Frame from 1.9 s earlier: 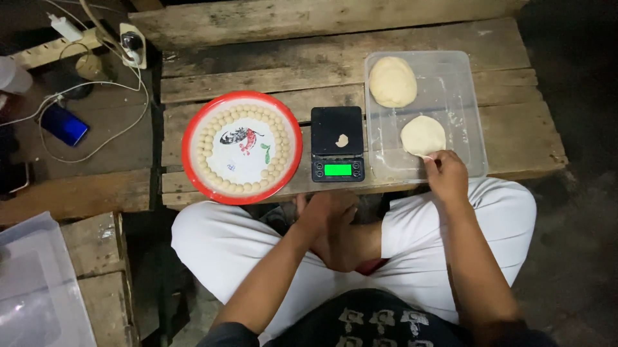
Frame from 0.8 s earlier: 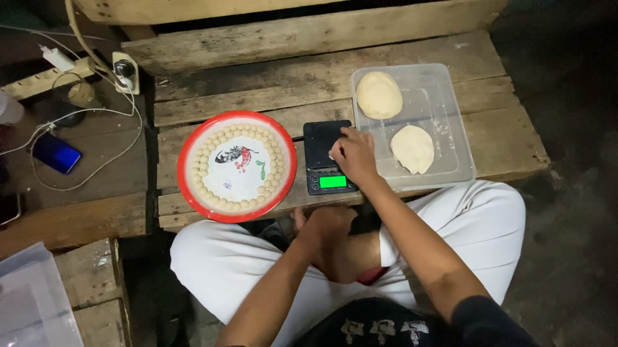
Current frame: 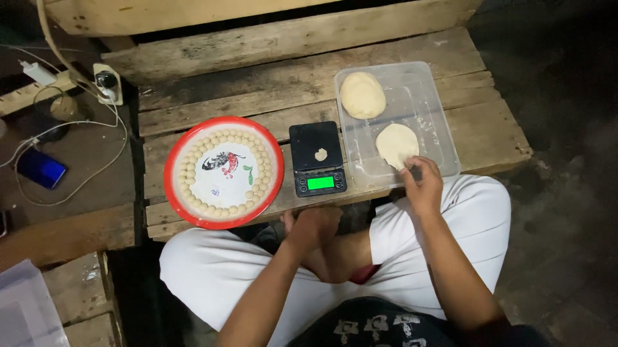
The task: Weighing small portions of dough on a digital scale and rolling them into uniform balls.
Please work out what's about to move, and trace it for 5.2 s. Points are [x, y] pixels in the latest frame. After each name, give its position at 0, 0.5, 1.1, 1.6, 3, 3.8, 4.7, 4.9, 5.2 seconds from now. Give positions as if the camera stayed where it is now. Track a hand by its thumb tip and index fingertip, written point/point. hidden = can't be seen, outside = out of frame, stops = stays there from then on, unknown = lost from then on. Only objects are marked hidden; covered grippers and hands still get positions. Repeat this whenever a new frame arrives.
small dough piece: [321, 154] [321, 154] [321, 154] [325, 154] [332, 185] hidden [318, 158] stops
left hand: [334, 220]/[327, 226] [334, 212]/[325, 218] [316, 164]/[314, 154] [326, 163]/[318, 158] [336, 193]/[337, 184] [321, 154]/[318, 155] [277, 183]/[283, 183] [280, 179]/[287, 179] [283, 179]/[287, 174]
right hand: [402, 171]/[408, 163] [393, 170]/[395, 165] [391, 171]/[393, 166] [391, 170]/[393, 165] [382, 187]/[380, 188] [402, 166]/[403, 164] [404, 160]/[403, 156] stops

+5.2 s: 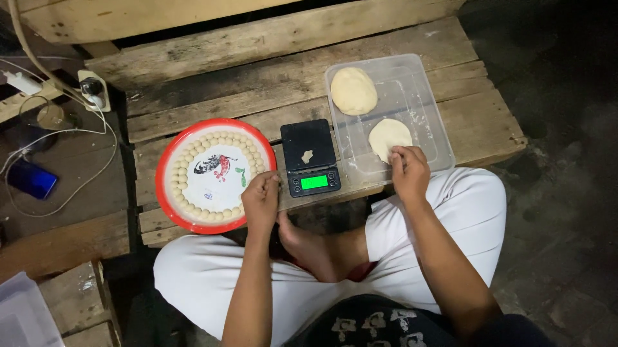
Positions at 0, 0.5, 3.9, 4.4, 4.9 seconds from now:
left hand: [273, 179]/[277, 174] [276, 180]/[278, 175] [358, 231]/[308, 216] [350, 215]/[311, 203] [314, 232]/[317, 227]
right hand: [395, 154]/[393, 150] [308, 162]/[307, 152] [358, 266]/[374, 218] [340, 238]/[357, 213] [371, 265]/[388, 204]

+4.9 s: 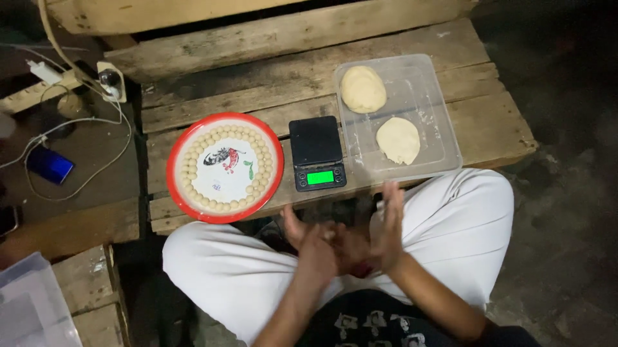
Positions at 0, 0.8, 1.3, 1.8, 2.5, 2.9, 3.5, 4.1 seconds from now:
left hand: [318, 225]/[322, 221] [240, 191]/[238, 186] [240, 196]/[242, 188] [382, 203]/[382, 187] [381, 201]/[389, 182] [381, 204]/[388, 184] [381, 202]/[388, 187] [383, 202]/[386, 191]
right hand: [373, 258]/[393, 199] [374, 210]/[391, 175] [389, 182]/[396, 167] [420, 175]/[415, 170] [417, 172]/[415, 158] [410, 165]/[409, 150] [414, 163]/[410, 160] [409, 167]/[406, 165]

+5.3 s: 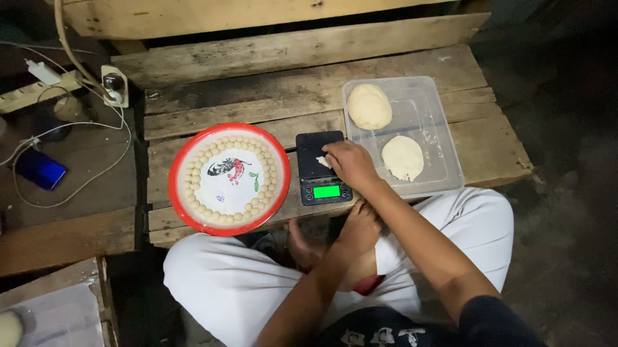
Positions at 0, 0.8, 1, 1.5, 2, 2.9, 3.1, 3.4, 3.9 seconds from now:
left hand: [381, 226]/[383, 217] [321, 211]/[325, 204] [274, 194]/[279, 189] [278, 189]/[280, 185] [284, 191]/[286, 185] [315, 204]/[318, 205] [351, 223]/[356, 229] [349, 224]/[349, 228] [345, 218]/[346, 221]
right hand: [329, 157]/[325, 150] [407, 177]/[408, 171] [408, 180]/[407, 175] [400, 182]/[404, 177] [406, 174]/[408, 176] [381, 188]/[386, 181] [355, 220]/[357, 209] [352, 226]/[354, 217] [351, 222]/[350, 218]

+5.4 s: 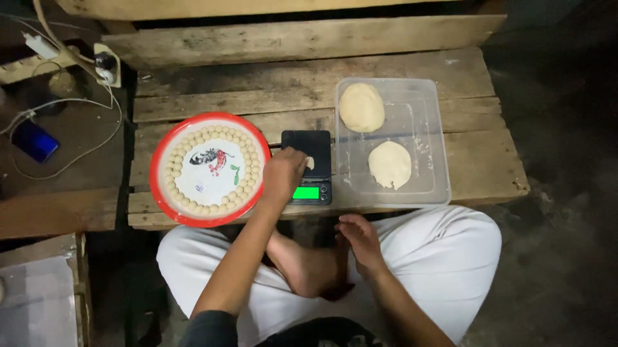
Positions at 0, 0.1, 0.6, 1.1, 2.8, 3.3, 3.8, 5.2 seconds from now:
left hand: [304, 162]/[305, 159] [303, 162]/[306, 159] [311, 161]/[309, 158] [298, 176]/[297, 179] [305, 253]/[300, 255] [316, 249]/[308, 246] [320, 273]/[300, 255] [308, 237]/[302, 235]
right hand: [341, 224]/[340, 219] [342, 225]/[342, 220] [345, 230]/[342, 221] [346, 231]/[342, 223] [369, 185]/[370, 188] [325, 246]/[332, 251] [320, 243]/[324, 246] [382, 190]/[386, 186]

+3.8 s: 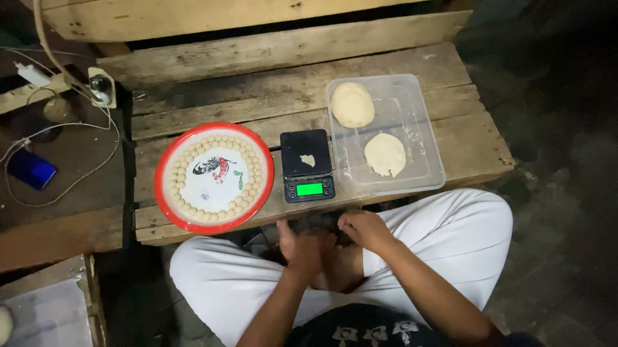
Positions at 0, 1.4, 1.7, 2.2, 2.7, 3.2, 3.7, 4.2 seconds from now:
left hand: [342, 258]/[319, 243] [332, 219]/[326, 217] [328, 219]/[327, 215] [341, 217]/[345, 220] [310, 165]/[306, 168] [306, 147]/[308, 145] [308, 153]/[303, 150] [316, 160]/[320, 160]
right hand: [342, 226]/[345, 229] [395, 172]/[398, 169] [395, 170]/[396, 171] [348, 217]/[345, 216] [371, 196]/[372, 185] [367, 196]/[368, 188] [355, 199]/[361, 205] [364, 202]/[367, 189]

